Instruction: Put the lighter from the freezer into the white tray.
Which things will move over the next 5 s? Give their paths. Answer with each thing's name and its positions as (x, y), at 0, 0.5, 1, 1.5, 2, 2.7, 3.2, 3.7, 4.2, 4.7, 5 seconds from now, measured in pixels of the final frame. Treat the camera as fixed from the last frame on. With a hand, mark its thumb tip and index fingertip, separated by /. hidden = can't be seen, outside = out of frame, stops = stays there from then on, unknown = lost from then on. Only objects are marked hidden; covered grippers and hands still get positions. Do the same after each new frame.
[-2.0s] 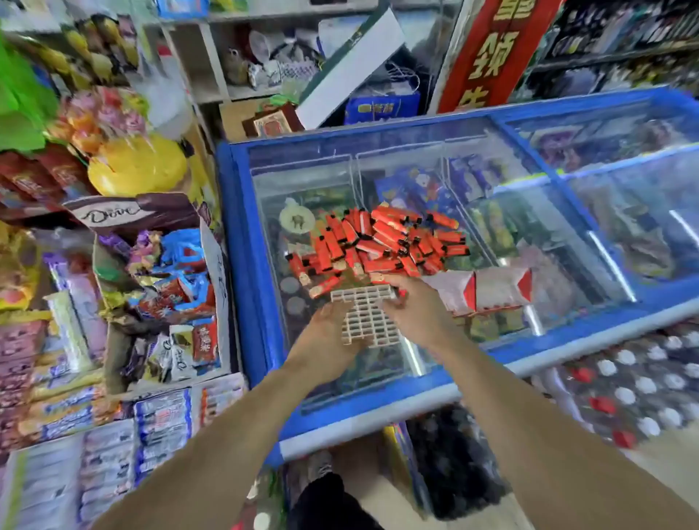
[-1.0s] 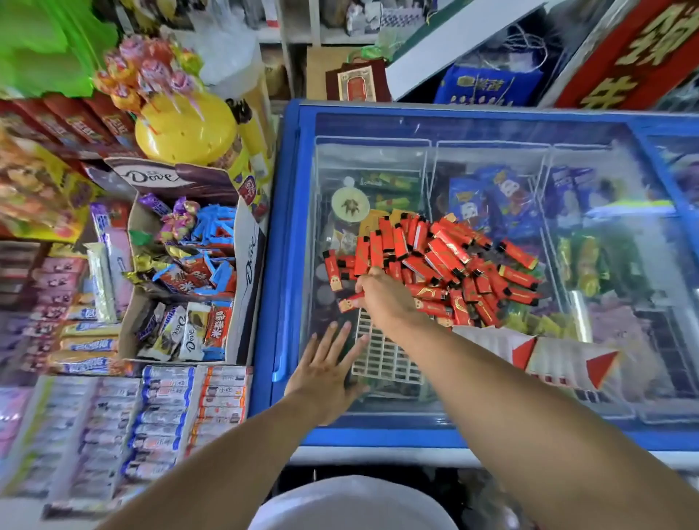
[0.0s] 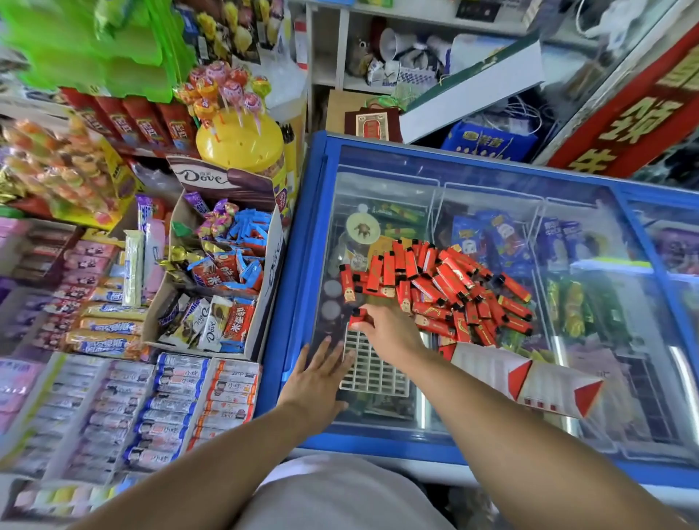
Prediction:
red lighter: (347, 284) (347, 284) (337, 280) (376, 310) (371, 325) stops
left hand: (347, 398)/(351, 348) (343, 398)/(353, 345) (340, 402)/(349, 348) (336, 401)/(348, 349) (338, 370)/(354, 339) (335, 361)/(352, 313) (342, 368)/(340, 310) (340, 380)/(336, 325) (346, 385)/(342, 339) (344, 393)/(341, 341) (345, 391)/(342, 339)
right hand: (354, 321)/(362, 319) (357, 325)/(354, 316) (348, 292)/(349, 289) (366, 321)/(374, 311) (367, 327)/(371, 321) (363, 324)/(370, 325) (398, 327)/(387, 301) (348, 330)/(352, 307) (366, 274)/(373, 270) (374, 282)/(364, 268) (380, 292)/(372, 282)

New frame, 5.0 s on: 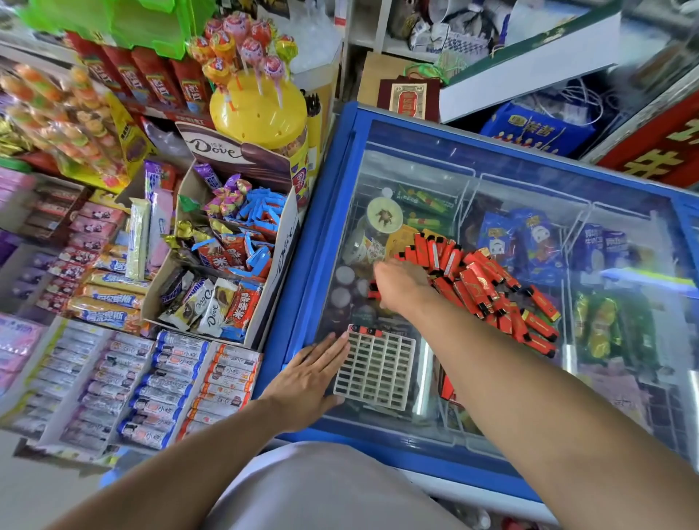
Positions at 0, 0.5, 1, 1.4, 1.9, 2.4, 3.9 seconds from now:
white grid tray: (376, 368) (376, 368) (376, 368) (369, 380) (367, 380) (372, 374) (369, 371)
red lighter: (377, 287) (380, 293) (403, 327) (398, 332) (396, 346) (387, 340) (381, 338)
right hand: (394, 292)/(387, 280) (375, 303)/(380, 290) (388, 338)/(396, 327) (391, 337)/(394, 334) (381, 350)/(394, 348) (406, 346)/(408, 332) (387, 348)/(404, 347)

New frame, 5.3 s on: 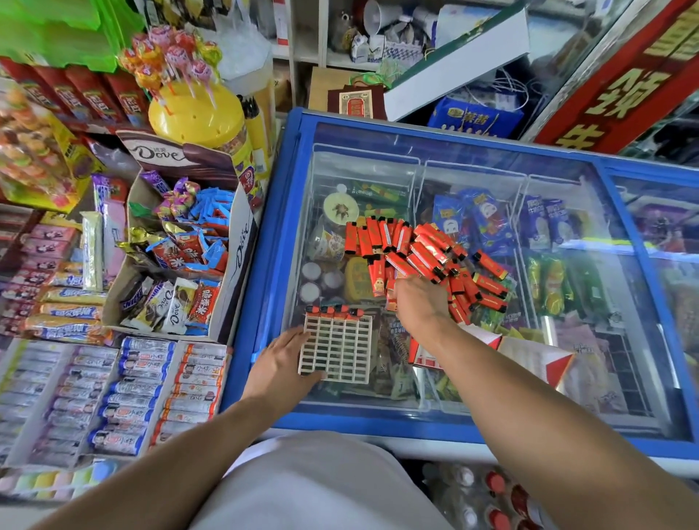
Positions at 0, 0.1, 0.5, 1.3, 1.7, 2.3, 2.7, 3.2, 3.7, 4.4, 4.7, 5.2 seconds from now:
red lighter: (398, 291) (397, 292) (374, 313) stops
red lighter: (377, 275) (377, 275) (377, 275) (377, 275) (377, 275) (376, 269) (348, 283) (314, 323) (311, 319) stops
left hand: (325, 371)/(309, 332) (316, 358)/(300, 348) (344, 328)/(341, 292) (345, 322)/(345, 304) (317, 337)/(315, 315) (304, 380)/(310, 335) (307, 382)/(312, 333) (317, 393)/(310, 329) (317, 395)/(311, 328) (317, 394)/(309, 330) (315, 391)/(309, 329) (310, 358)/(294, 309)
right hand: (416, 307)/(405, 304) (406, 307)/(399, 299) (372, 320)/(371, 312) (371, 318)/(369, 306) (385, 323)/(368, 308) (369, 281)/(382, 289) (336, 293)/(348, 273) (313, 327)/(321, 317) (316, 319)/(323, 310) (344, 286)/(345, 282) (366, 279)/(381, 285) (362, 284)/(375, 288)

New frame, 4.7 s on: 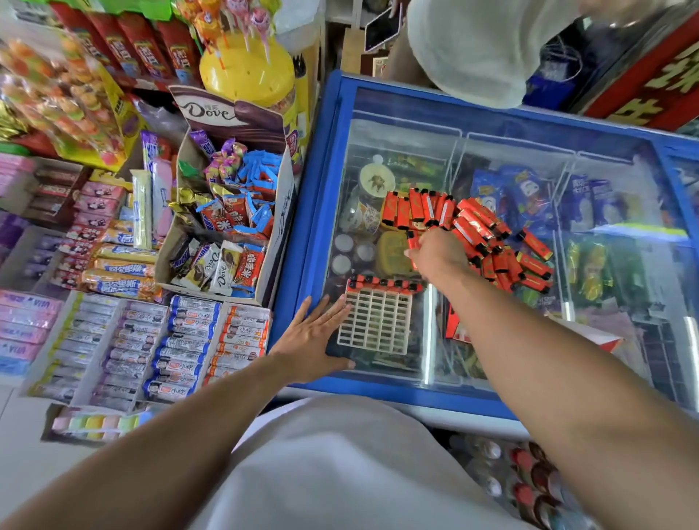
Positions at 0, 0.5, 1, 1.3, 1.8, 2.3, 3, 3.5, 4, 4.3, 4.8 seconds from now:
red lighter: (414, 247) (403, 247) (395, 273) (385, 287) (375, 290) stops
left hand: (354, 358)/(349, 299) (352, 327)/(337, 277) (351, 333)/(357, 276) (350, 336)/(357, 278) (345, 361)/(345, 304) (346, 364)/(347, 305) (348, 368)/(345, 305) (349, 368)/(345, 306) (351, 360)/(346, 305) (351, 322)/(357, 281) (350, 327)/(338, 267)
right hand: (407, 252)/(422, 259) (402, 258)/(416, 262) (384, 276)/(392, 266) (384, 286)/(382, 278) (373, 292)/(376, 280) (371, 292)/(377, 279) (372, 286)/(373, 273) (368, 281)/(370, 270) (366, 279)/(370, 265) (410, 268)/(406, 259) (409, 239)/(411, 231)

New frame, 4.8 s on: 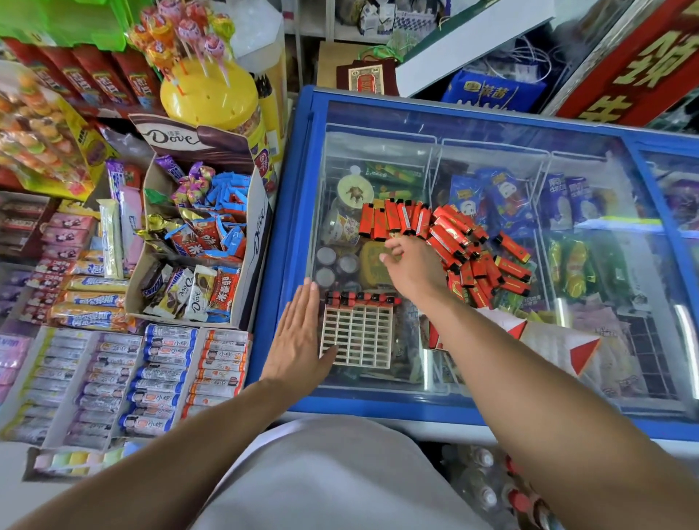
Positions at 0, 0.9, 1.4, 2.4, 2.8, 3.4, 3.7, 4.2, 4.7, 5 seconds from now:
white grid tray: (357, 333) (358, 333) (358, 333) (358, 333) (358, 333) (358, 333) (358, 333) (357, 335) (345, 320) (345, 321)
red lighter: (333, 296) (334, 292) (334, 292) (334, 292) (334, 292) (334, 292) (334, 292) (332, 293) (316, 280) (316, 280)
red lighter: (348, 296) (348, 293) (348, 293) (348, 293) (348, 293) (348, 293) (348, 293) (347, 294) (331, 279) (331, 280)
red lighter: (365, 297) (368, 294) (368, 294) hidden hidden hidden hidden hidden (346, 279) (347, 280)
red lighter: (379, 298) (383, 296) (383, 296) hidden hidden hidden hidden hidden (361, 279) (361, 280)
red lighter: (393, 301) (398, 297) (398, 297) hidden hidden hidden hidden hidden (375, 281) (374, 281)
red lighter: (333, 302) (334, 298) (334, 298) (334, 298) (334, 298) (334, 298) (334, 298) (331, 299) (316, 286) (316, 287)
red lighter: (348, 303) (349, 299) (349, 299) (349, 299) (349, 299) (349, 299) (349, 299) (347, 300) (331, 285) (332, 287)
red lighter: (380, 223) (378, 233) (375, 250) (362, 308) (359, 304) (358, 302) (359, 302) (362, 301) (347, 286) (347, 286)
left hand: (330, 345)/(314, 285) (333, 360)/(338, 317) (336, 358)/(341, 312) (333, 376)/(336, 321) (333, 378)/(337, 321) (333, 379)/(337, 321) (334, 379)/(337, 321) (333, 378)/(337, 322) (330, 360)/(324, 306) (330, 361)/(325, 307)
right hand: (384, 252)/(387, 243) (386, 239)/(388, 229) (383, 258)/(381, 242) (364, 317)/(372, 306) (362, 313)/(366, 301) (361, 308)/(367, 299) (360, 299)/(369, 289) (364, 286)/(367, 280) (433, 279)/(423, 260) (420, 278)/(423, 259)

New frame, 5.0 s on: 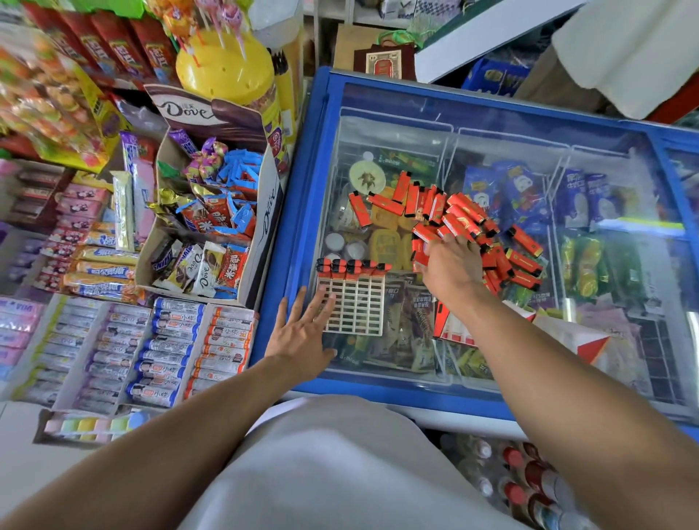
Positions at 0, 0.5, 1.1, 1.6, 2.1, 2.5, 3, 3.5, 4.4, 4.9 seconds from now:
red lighter: (422, 258) (399, 277) (406, 282) stops
red lighter: hidden (417, 247) (407, 249) (398, 262) (371, 270) (368, 269) hidden hidden (369, 271) (369, 271)
red lighter: hidden hidden hidden (437, 208) (437, 208) (437, 208) (437, 208) (429, 200) (415, 197) (442, 228)
left hand: (334, 344)/(331, 290) (335, 347)/(330, 290) (335, 350)/(331, 291) (324, 326)/(328, 289) (340, 321)/(345, 264) (340, 321)/(347, 263) (352, 316)/(368, 261) (358, 320)/(368, 259) (343, 327)/(318, 268) (345, 317)/(309, 257)
right hand: (428, 267)/(433, 247) (397, 282)/(404, 269) (405, 256)/(421, 259) (391, 269)/(398, 249) (375, 279)/(378, 268) (370, 278)/(369, 266) (429, 250)/(427, 238) (428, 220)/(428, 197) (419, 214)/(417, 179) (432, 224)/(447, 211)

